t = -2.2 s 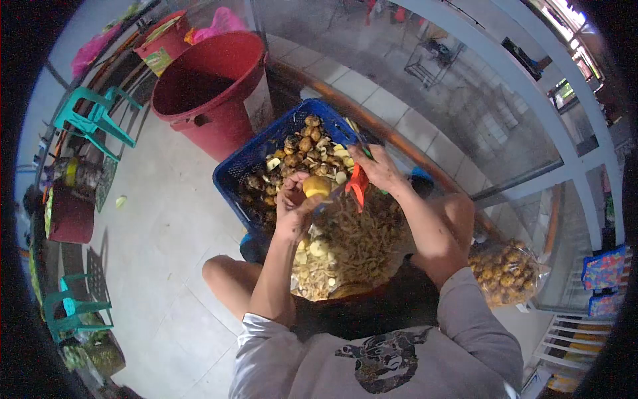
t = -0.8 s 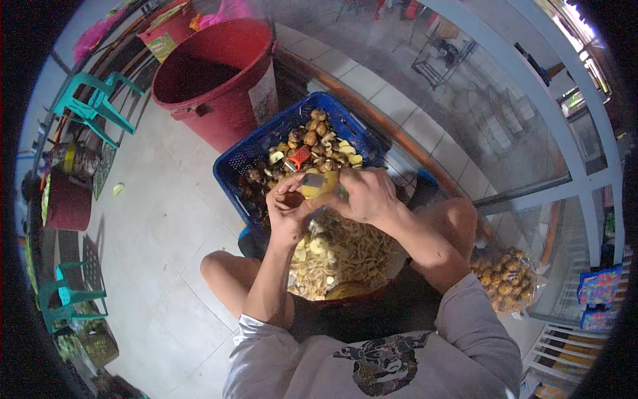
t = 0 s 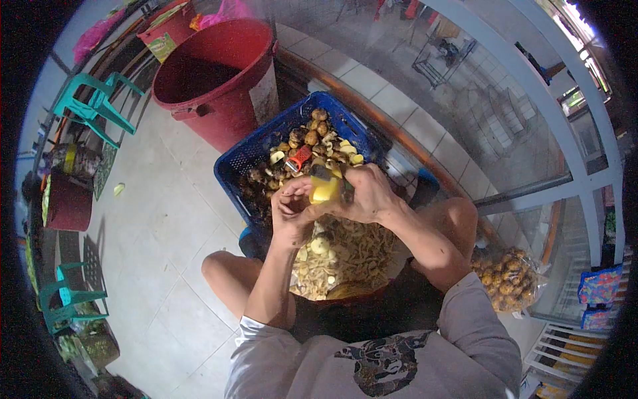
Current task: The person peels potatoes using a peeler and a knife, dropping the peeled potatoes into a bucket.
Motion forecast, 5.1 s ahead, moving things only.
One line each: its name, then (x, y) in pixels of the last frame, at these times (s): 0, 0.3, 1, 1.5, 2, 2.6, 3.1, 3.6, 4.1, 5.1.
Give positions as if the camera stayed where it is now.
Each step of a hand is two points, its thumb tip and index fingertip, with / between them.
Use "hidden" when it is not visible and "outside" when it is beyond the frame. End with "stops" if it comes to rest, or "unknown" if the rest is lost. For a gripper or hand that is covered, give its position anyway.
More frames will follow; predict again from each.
orange vegetable peeler: (299, 158) (299, 158) (299, 158) (299, 158) (299, 158) (299, 158) (299, 158) (299, 158) (304, 148) (341, 125)
green-handled knife: (330, 177) (322, 187) (337, 181) (323, 180) (333, 168) (329, 181) (340, 174) (395, 163) (394, 163) (381, 134)
deep yellow potato: (324, 190) (318, 184) (327, 196) (320, 183) (312, 178) (324, 193) (324, 186) hidden hidden hidden
left hand: (324, 209)/(312, 179) (324, 201)/(309, 175) (327, 215)/(315, 185) (324, 200)/(305, 175) (315, 190)/(302, 165) (327, 213)/(313, 179) (324, 200)/(318, 173) (340, 223)/(336, 207) (300, 167)/(295, 162) (262, 173)/(255, 166)
right hand: (321, 215)/(343, 185) (320, 200)/(342, 180) (322, 222)/(340, 189) (323, 196)/(343, 188) (322, 187)/(334, 177) (321, 216)/(338, 189) (343, 184)/(352, 190) (389, 173)/(414, 178) (410, 182)/(409, 175) (378, 142)/(381, 136)

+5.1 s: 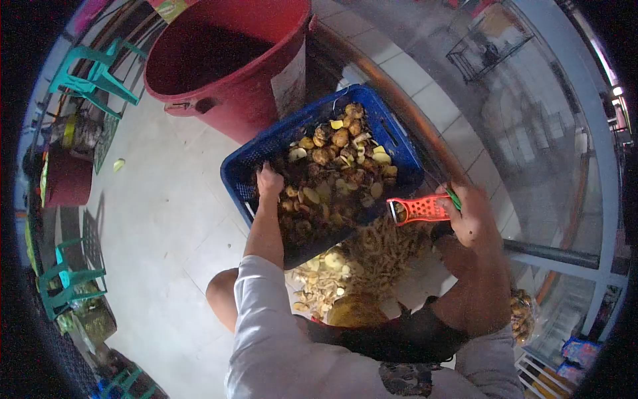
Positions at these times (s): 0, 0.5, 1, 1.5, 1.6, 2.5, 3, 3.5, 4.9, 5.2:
orange vegetable peeler: (419, 209) (419, 237) (431, 295) (412, 316) (404, 322) (397, 308) (392, 300) (395, 281) (401, 285) (401, 285)
green-handled knife: (446, 189) (442, 206) (417, 222) (385, 256) (377, 263) (379, 250) (384, 241) (388, 231) (372, 267) (393, 272)
pale-fleshed potato: hidden (280, 165) (390, 222) (368, 255) (367, 256) (361, 260) (360, 259) (363, 270) (361, 271) (367, 279)
left hand: (278, 176)/(271, 165) (278, 172)/(274, 158) (393, 240)/(393, 188) (374, 274)/(359, 236) (370, 275)/(355, 241) (355, 280)/(354, 235) (372, 277)/(351, 239) (356, 300)/(353, 245) (368, 286)/(355, 251) (364, 297)/(355, 257)
right hand: (441, 199)/(444, 190) (434, 213)/(434, 201) (419, 244)/(428, 220) (408, 263)/(400, 246) (404, 265)/(393, 248) (396, 264)/(391, 247) (390, 261)/(393, 249) (394, 253)/(400, 242) (366, 290)/(398, 255) (364, 307)/(399, 259)

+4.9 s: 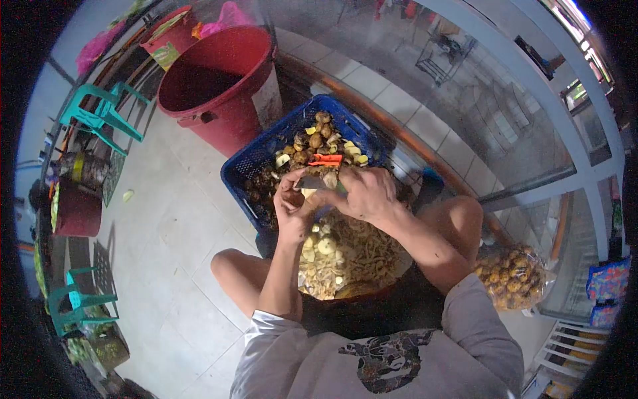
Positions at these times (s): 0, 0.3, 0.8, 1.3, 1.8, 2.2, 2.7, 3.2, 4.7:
green-handled knife: (323, 184) (336, 179) (333, 172) (320, 182) (331, 172) (322, 185) (332, 175) (333, 167) (323, 184)
right hand: (321, 201)/(343, 175) (318, 207)/(341, 174) (317, 204)/(338, 168) (320, 201)/(342, 175) (318, 212)/(334, 167) (322, 200)/(345, 176) (319, 210)/(330, 169) (321, 197)/(343, 168) (318, 201)/(345, 174)

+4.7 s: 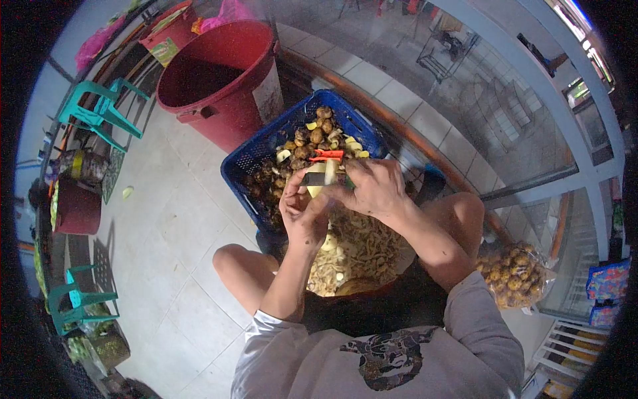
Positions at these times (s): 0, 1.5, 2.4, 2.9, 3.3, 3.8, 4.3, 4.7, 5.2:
green-handled knife: (327, 180) (324, 185) (333, 171) (325, 182) (334, 168) (322, 189) (334, 172) stops
left hand: (326, 198)/(312, 168) (326, 205)/(307, 175) (321, 202)/(305, 173) (324, 207)/(306, 175) (320, 205)/(312, 172) (321, 206)/(304, 178) (322, 209)/(314, 181) (314, 199)/(304, 170) (320, 210)/(314, 174)
right hand: (322, 198)/(349, 170) (323, 204)/(350, 175) (323, 204)/(350, 177) (321, 208)/(345, 182) (321, 212)/(341, 169) (324, 203)/(350, 185) (325, 213)/(349, 171) (325, 199)/(338, 172) (324, 213)/(339, 170)

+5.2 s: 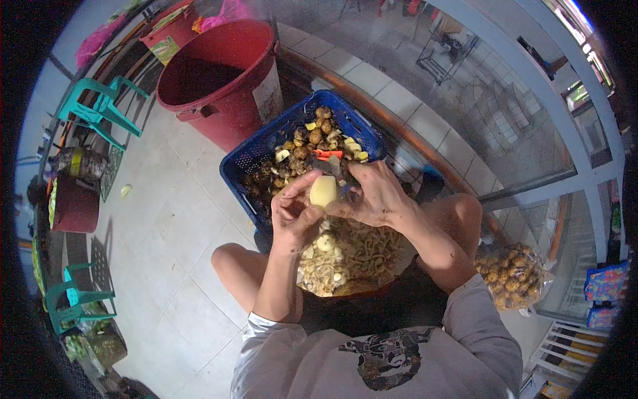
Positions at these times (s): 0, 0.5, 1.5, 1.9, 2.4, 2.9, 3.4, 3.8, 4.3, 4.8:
orange vegetable peeler: (327, 155) (327, 155) (327, 155) (327, 155) (327, 155) (315, 147) (313, 139) (313, 117) (332, 108) (336, 98)
green-handled knife: (333, 170) (335, 170) (333, 175) (340, 161) (372, 130) (342, 140) (345, 136) (349, 132) (381, 130) (381, 130)
pale-fleshed potato: (323, 191) (323, 189) (324, 189) (313, 179) (288, 154) hidden hidden hidden hidden hidden
left hand: (320, 210)/(314, 173) (321, 208)/(312, 174) (320, 203)/(312, 180) (289, 178)/(309, 170) (274, 153)/(285, 145) (227, 152)/(233, 152) (262, 175)/(261, 174) (280, 180)/(278, 183) (278, 173)/(279, 175) (277, 177)/(276, 180)
right hand: (324, 213)/(339, 170) (325, 204)/(347, 175) (324, 207)/(349, 175) (341, 174)/(355, 167) (378, 132)/(389, 158) (336, 156)/(341, 153) (335, 152)/(337, 150) (352, 141)/(357, 136) (387, 142)/(386, 135) (384, 138)/(388, 134)

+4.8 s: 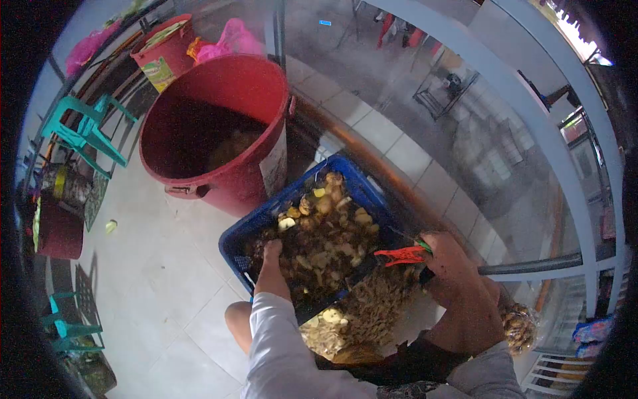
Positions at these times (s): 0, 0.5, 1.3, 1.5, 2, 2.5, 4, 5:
orange vegetable peeler: (401, 256) (395, 265) (369, 276) (367, 277) (381, 277) (382, 270) (399, 315) (371, 319)
green-handled knife: (417, 241) (414, 248) (398, 250) (397, 252) (405, 255) (399, 253) (395, 292) (371, 328)
large brown potato: hidden hidden hidden hidden hidden hidden (304, 246) (347, 338)
left hand: (278, 243)/(277, 245) (278, 244)/(276, 243) (282, 240)/(279, 242) (280, 239)/(277, 239) (277, 234)/(279, 235) (278, 241)/(275, 244) (308, 257)/(301, 234) (347, 361)/(334, 313)
right hand: (420, 253)/(424, 245) (416, 259)/(419, 247) (399, 261)/(406, 251) (396, 261)/(406, 252) (401, 266)/(409, 252) (407, 264)/(407, 251) (413, 299)/(406, 290) (359, 374)/(370, 319)

